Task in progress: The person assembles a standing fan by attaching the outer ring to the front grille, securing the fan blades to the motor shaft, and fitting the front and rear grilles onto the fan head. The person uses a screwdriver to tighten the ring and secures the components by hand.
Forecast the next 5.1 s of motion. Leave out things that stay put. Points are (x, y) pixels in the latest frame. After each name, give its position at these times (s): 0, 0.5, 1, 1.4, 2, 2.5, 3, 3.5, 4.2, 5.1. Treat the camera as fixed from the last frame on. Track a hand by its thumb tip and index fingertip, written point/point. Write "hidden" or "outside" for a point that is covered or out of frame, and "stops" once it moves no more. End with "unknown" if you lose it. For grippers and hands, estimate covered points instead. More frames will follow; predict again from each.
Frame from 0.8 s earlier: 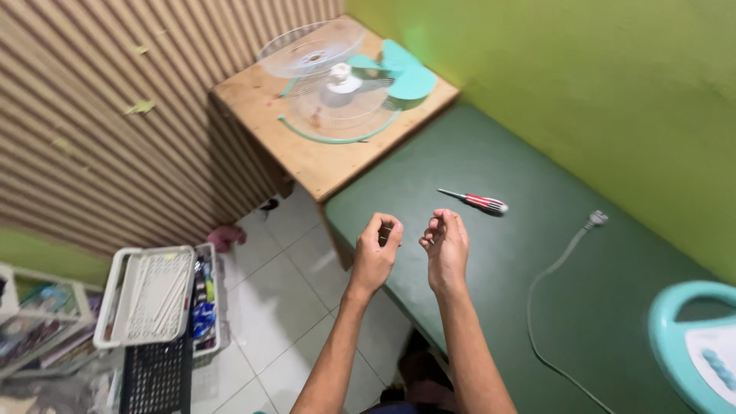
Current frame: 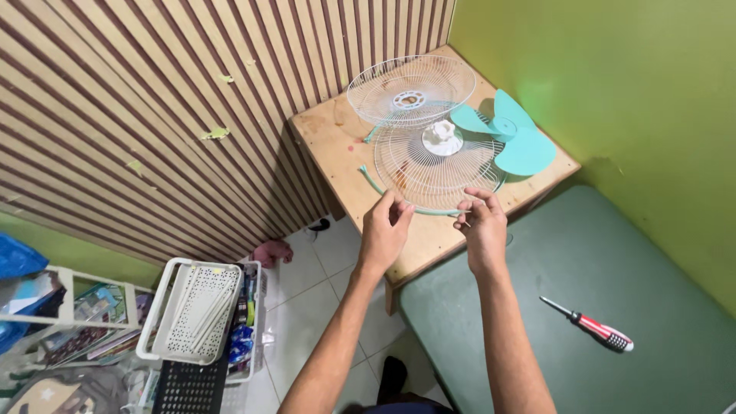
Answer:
white wire rear fan grille: (411, 93) (411, 93) (411, 93) (411, 93) (399, 92) (402, 54) (450, 58) (515, 145) outside outside
left hand: (412, 207)/(401, 210) (404, 102)/(395, 104) (397, 61)/(400, 53) (355, 67)/(352, 56) (338, 90)/(340, 92) (330, 50)/(333, 48) (367, 41)/(365, 34) (429, 98)/(432, 87) (574, 293)/(589, 281) outside
right hand: (475, 203)/(468, 192) (482, 112)/(472, 113) (460, 73)/(456, 69) (441, 70)/(449, 72) (448, 93)/(460, 91) (463, 65)/(470, 59) (510, 101)/(522, 94) (557, 231)/(575, 228) outside outside

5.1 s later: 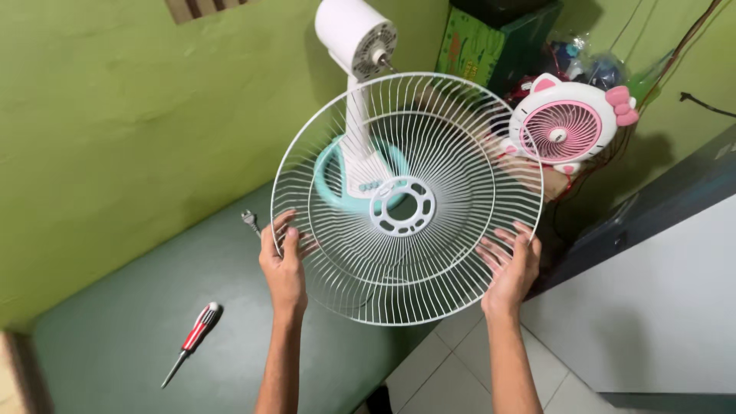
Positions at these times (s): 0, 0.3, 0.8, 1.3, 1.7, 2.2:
white wire rear fan grille: (404, 204) (423, 143) (425, 84) (424, 72) (431, 63) (420, 70)
left hand: (291, 226)/(290, 210) (317, 168)/(317, 156) (326, 134)/(336, 117) (374, 182)/(350, 170) (379, 194)/(356, 167) (399, 203)/(374, 172)
right hand: (526, 232)/(517, 221) (538, 158)/(527, 158) (517, 77)/(497, 82) (514, 43)/(493, 50) (520, 33)/(498, 40) (506, 36)/(484, 43)

